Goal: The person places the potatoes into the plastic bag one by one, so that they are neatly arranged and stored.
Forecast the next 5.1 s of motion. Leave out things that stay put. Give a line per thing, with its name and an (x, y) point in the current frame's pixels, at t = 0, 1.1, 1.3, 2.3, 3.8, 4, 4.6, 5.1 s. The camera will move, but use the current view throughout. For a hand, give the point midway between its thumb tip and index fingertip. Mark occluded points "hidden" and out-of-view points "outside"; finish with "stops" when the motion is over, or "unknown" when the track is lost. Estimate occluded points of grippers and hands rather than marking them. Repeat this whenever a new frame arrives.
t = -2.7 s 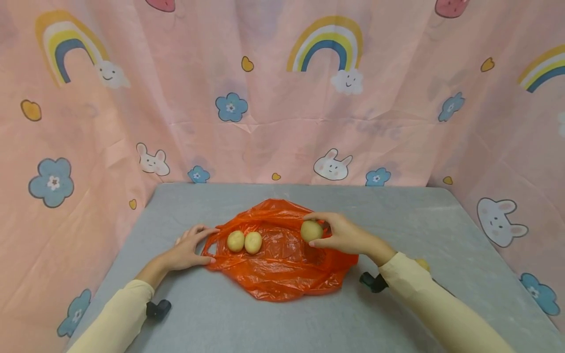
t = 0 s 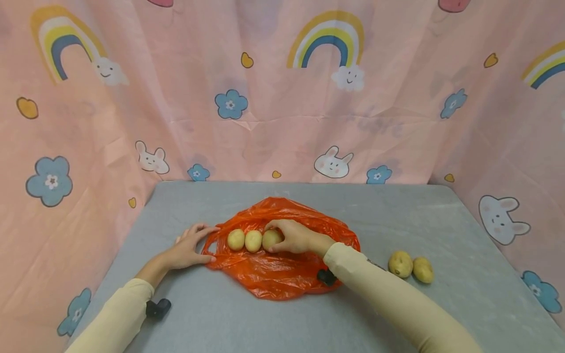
right hand: (274, 239) (283, 233) (285, 232) (317, 235) (399, 243) (402, 248) (400, 260) (399, 261)

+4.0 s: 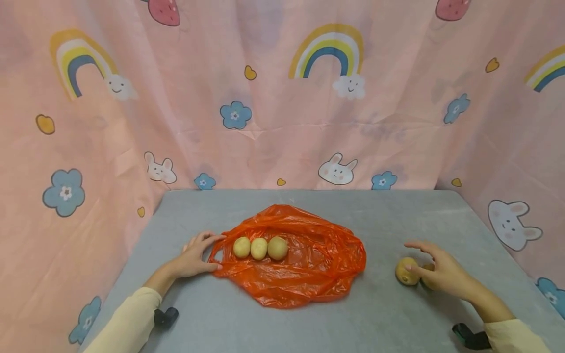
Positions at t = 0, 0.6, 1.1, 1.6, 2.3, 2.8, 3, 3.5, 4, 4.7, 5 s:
large speckled yellow potato: (407, 272) (407, 271) (408, 271) (407, 271) (395, 263) (379, 259) (377, 257) (365, 254) (354, 244) (317, 247) (310, 252)
right hand: (408, 254) (407, 266) (406, 267) (406, 267) (395, 260) (381, 255) (378, 253) (366, 252) (356, 241) (321, 246) (314, 251)

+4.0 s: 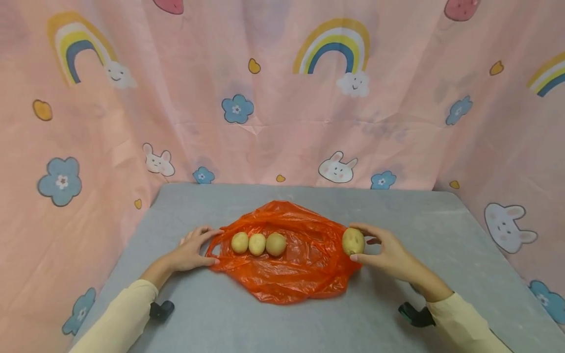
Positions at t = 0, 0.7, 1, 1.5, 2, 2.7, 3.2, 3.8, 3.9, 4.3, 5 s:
large speckled yellow potato: (353, 242) (316, 245) (309, 250) (300, 250) (298, 247) stops
right hand: (355, 239) (320, 244) (313, 248) (304, 249) (301, 246) (299, 246) (298, 246) (298, 245) (298, 245) (303, 238) (331, 235)

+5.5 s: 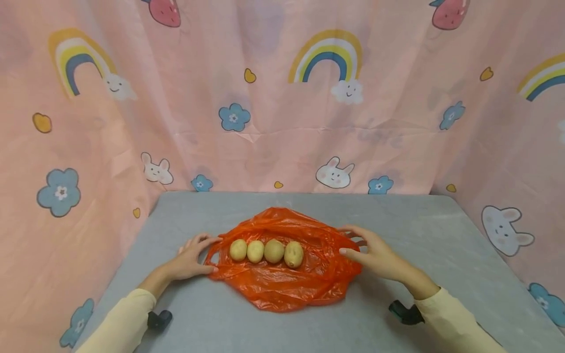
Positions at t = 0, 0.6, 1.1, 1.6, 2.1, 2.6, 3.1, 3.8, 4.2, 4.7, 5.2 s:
oval yellow potato: (419, 285) (419, 285) (419, 285) (419, 285) (419, 285) (419, 285) (423, 285) (420, 282) (419, 282) (402, 267) (382, 254)
right hand: (345, 240) (369, 245) (386, 249) (402, 254) (415, 262) (421, 273) (422, 278) (420, 278) (418, 277) (403, 263) (384, 250)

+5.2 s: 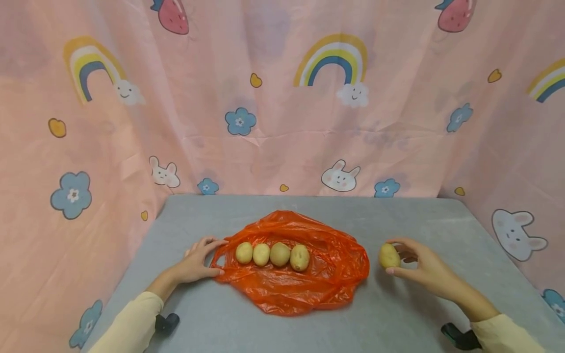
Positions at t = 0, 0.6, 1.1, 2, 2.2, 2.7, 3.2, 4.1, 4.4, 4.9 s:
oval yellow potato: (389, 257) (374, 251) (360, 251) (334, 252) (329, 254) (323, 257) (319, 258) stops
right hand: (391, 253) (376, 248) (363, 248) (339, 250) (333, 252) (327, 254) (323, 255) stops

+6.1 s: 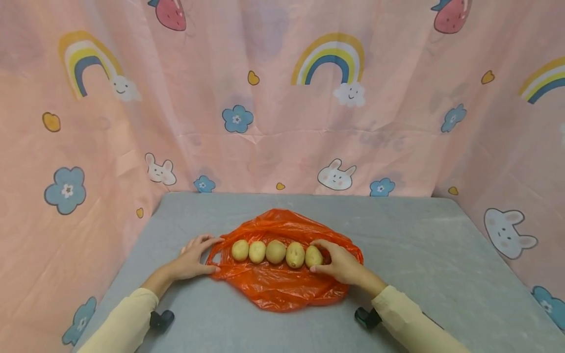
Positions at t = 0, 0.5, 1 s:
right hand: (317, 255) (319, 252) (327, 244)

